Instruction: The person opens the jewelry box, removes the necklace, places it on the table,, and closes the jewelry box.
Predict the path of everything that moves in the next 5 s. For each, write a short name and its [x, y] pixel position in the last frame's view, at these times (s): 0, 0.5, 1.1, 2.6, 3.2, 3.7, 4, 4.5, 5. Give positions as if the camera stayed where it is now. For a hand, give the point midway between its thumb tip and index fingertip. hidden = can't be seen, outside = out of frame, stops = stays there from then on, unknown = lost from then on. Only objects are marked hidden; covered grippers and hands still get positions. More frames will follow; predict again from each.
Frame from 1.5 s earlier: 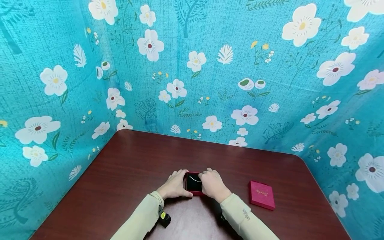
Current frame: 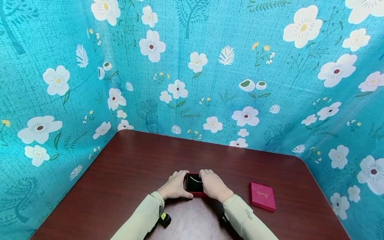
right hand: [205, 180] [206, 176] [206, 176] [205, 177] [207, 176] [209, 174] [209, 173] [209, 173] [207, 175]

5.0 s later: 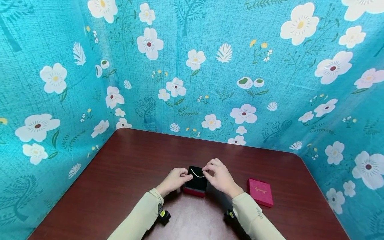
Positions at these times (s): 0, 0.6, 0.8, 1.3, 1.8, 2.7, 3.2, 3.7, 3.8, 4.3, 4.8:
thin silver chain necklace: [199, 176] [198, 175] [198, 175] [197, 175] [199, 171] [199, 169] [201, 166] [203, 165] stops
right hand: [205, 173] [202, 178] [202, 178] [202, 176] [205, 172] [206, 169] [207, 167] [207, 164] [208, 163] [209, 161] [209, 160]

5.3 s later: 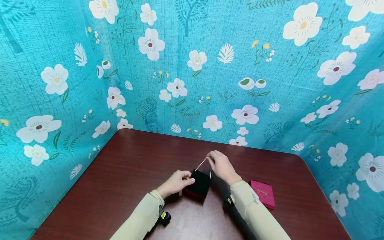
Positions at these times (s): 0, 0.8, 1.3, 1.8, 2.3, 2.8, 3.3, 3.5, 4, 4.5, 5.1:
thin silver chain necklace: [205, 163] [204, 162] [206, 161] [207, 161] [210, 161] [211, 161] [212, 160] [213, 160] [213, 158] stops
right hand: [210, 159] [210, 157] [213, 154] [216, 152] [220, 152] [221, 150] [223, 147] [225, 146] [225, 144] [228, 141] [232, 138]

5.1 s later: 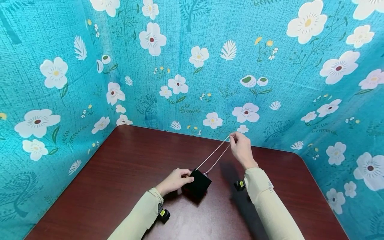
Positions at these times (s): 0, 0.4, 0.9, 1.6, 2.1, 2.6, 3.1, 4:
thin silver chain necklace: [216, 155] [219, 153] [220, 152] [222, 152] [223, 151] [224, 151] [232, 152] [245, 157]
right hand: [233, 136] [237, 133] [240, 133] [245, 133] [247, 133] [248, 132] [249, 131] [258, 136]

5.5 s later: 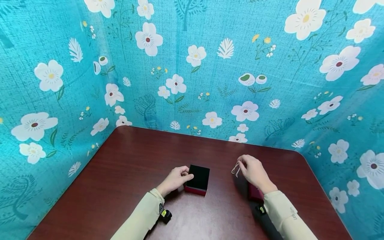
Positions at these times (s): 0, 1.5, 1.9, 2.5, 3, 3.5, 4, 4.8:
right hand: [241, 162] [228, 199] [226, 199] [218, 181] [212, 170] [207, 172] stops

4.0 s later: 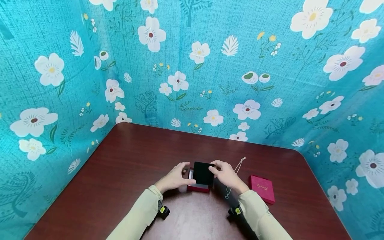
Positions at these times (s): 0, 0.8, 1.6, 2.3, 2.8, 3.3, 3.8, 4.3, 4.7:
right hand: [212, 168] [210, 169] [207, 170] [207, 171] [206, 171] [205, 173] stops

